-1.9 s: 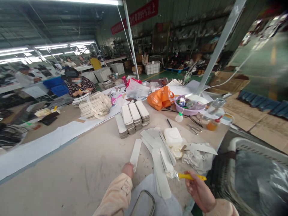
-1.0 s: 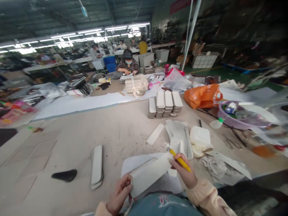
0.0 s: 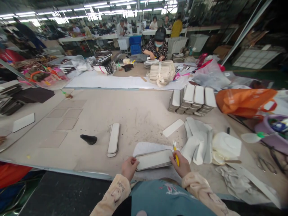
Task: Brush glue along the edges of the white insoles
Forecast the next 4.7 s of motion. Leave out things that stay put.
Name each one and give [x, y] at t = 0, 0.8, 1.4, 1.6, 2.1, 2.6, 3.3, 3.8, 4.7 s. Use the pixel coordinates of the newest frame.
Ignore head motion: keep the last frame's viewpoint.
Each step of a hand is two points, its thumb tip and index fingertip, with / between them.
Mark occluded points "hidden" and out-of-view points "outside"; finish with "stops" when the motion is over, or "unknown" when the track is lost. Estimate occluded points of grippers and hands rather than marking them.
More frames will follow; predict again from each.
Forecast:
yellow-handled glue brush: [177, 157] [176, 157] [178, 155] [178, 155] [177, 155] [177, 154] [167, 156] [166, 159] [179, 154]
right hand: [172, 157]/[173, 157] [171, 158]/[173, 158] [172, 157]/[174, 156] [172, 156]/[175, 156] [173, 155]/[173, 153] [172, 154]/[174, 153] [166, 160]/[164, 160] [167, 163]/[163, 163] [174, 156]/[175, 153]

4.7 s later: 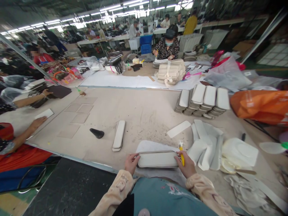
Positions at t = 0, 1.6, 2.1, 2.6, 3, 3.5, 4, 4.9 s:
yellow-handled glue brush: [182, 155] [229, 108] [240, 114] [241, 119] [233, 123] [225, 127] [201, 122] [188, 147]
thin white insole strip: [158, 160] [187, 148] [194, 153] [198, 158] [195, 159] [191, 164] [175, 155] [118, 133]
grey-edged oblong insole panel: [158, 161] [192, 150] [201, 156] [205, 162] [201, 163] [196, 167] [175, 157] [118, 134]
right hand: [176, 157]/[178, 154] [211, 113]/[222, 107] [221, 118]/[231, 113] [225, 122]/[233, 118] [213, 126]/[224, 122] [209, 128]/[217, 125] [188, 121]/[197, 122] [183, 149]/[185, 147]

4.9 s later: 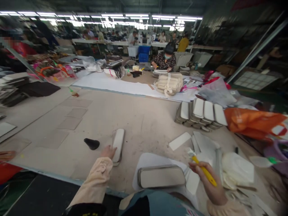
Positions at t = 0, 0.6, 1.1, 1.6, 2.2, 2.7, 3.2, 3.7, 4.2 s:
yellow-handled glue brush: [202, 168] [183, 182] [166, 183] [180, 178] [161, 184] [189, 183] [179, 180] [176, 180] [179, 177]
left hand: [118, 147]/[114, 146] [152, 192]/[150, 166] [148, 192]/[146, 169] [148, 189]/[146, 169] stops
right hand: [197, 170]/[198, 167] [184, 180]/[178, 182] [164, 182]/[162, 187] [178, 176]/[176, 180] [158, 182]/[157, 187] [184, 179]/[182, 183] [178, 178]/[175, 182] [175, 178]/[172, 182] [176, 176]/[174, 178]

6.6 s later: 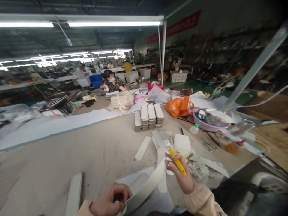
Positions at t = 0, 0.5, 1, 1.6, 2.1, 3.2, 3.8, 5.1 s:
yellow-handled glue brush: [176, 159] [161, 181] [154, 176] [150, 177] [150, 176] [123, 201] [149, 174] [131, 152]
thin white insole strip: [148, 187] [134, 206] [127, 199] [128, 197] [130, 197] [132, 192] [130, 197] [119, 193]
grey-edged oblong insole panel: [137, 185] [137, 185] [137, 185] [130, 199] [132, 198] [132, 193] [131, 199] [123, 190]
left hand: [128, 205]/[124, 206] outside outside [111, 213]/outside outside/[109, 210] [112, 212]/[110, 208] [111, 214]/[110, 207] [115, 205]/[122, 204]
right hand: [173, 161]/[176, 160] [153, 189]/[160, 182] [149, 181]/[153, 179] [145, 182]/[149, 178] [144, 182]/[148, 177] [124, 212]/[122, 210] [146, 179]/[146, 176] [124, 159]/[131, 153]

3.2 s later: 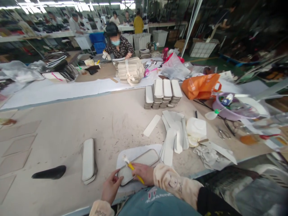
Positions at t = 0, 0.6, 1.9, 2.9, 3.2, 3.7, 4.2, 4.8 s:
yellow-handled glue brush: [133, 170] [159, 152] [153, 133] [152, 147] [165, 156] [146, 171] [136, 172] [138, 174]
thin white insole strip: [140, 163] [139, 166] [137, 167] [87, 161] [89, 158] [88, 160] stops
grey-edged oblong insole panel: [140, 164] [139, 167] [137, 167] [87, 162] [89, 159] hidden hidden hidden
left hand: [123, 175]/[120, 171] [122, 176]/[120, 170] [132, 180]/[137, 177] [79, 164]/[82, 168] [89, 165]/[82, 161] [128, 187]/[123, 168] [127, 185]/[123, 169] [128, 184]/[123, 169]
right hand: [135, 178]/[132, 177] [156, 155]/[156, 153] [144, 139]/[152, 133] [145, 150]/[149, 145] [159, 158]/[161, 157] [143, 170]/[144, 176] [133, 172]/[133, 176] [135, 175]/[134, 179]

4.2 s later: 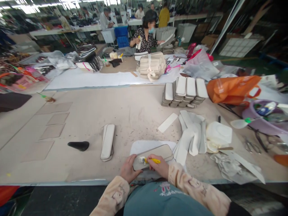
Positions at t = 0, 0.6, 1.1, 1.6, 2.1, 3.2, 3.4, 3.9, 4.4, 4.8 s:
yellow-handled glue brush: [151, 160] [153, 163] [174, 157] [150, 167] [162, 156] [175, 150] [165, 154] [203, 153] [231, 167] [220, 160]
left hand: [140, 171]/[137, 156] [140, 169]/[137, 156] [140, 170]/[137, 156] [140, 168]/[137, 156] [140, 170]/[137, 156] [139, 169]/[137, 156] [139, 168]/[137, 156] [139, 168]/[138, 151] [163, 128]/[161, 125] [164, 127]/[165, 126]
right hand: [148, 160]/[147, 164] [151, 162]/[150, 166] [171, 156]/[169, 156] [148, 169]/[147, 168] [160, 154]/[159, 158] [171, 149]/[169, 151] [163, 152]/[162, 154] [198, 149]/[193, 150] [229, 162]/[222, 160] [217, 157]/[213, 154]

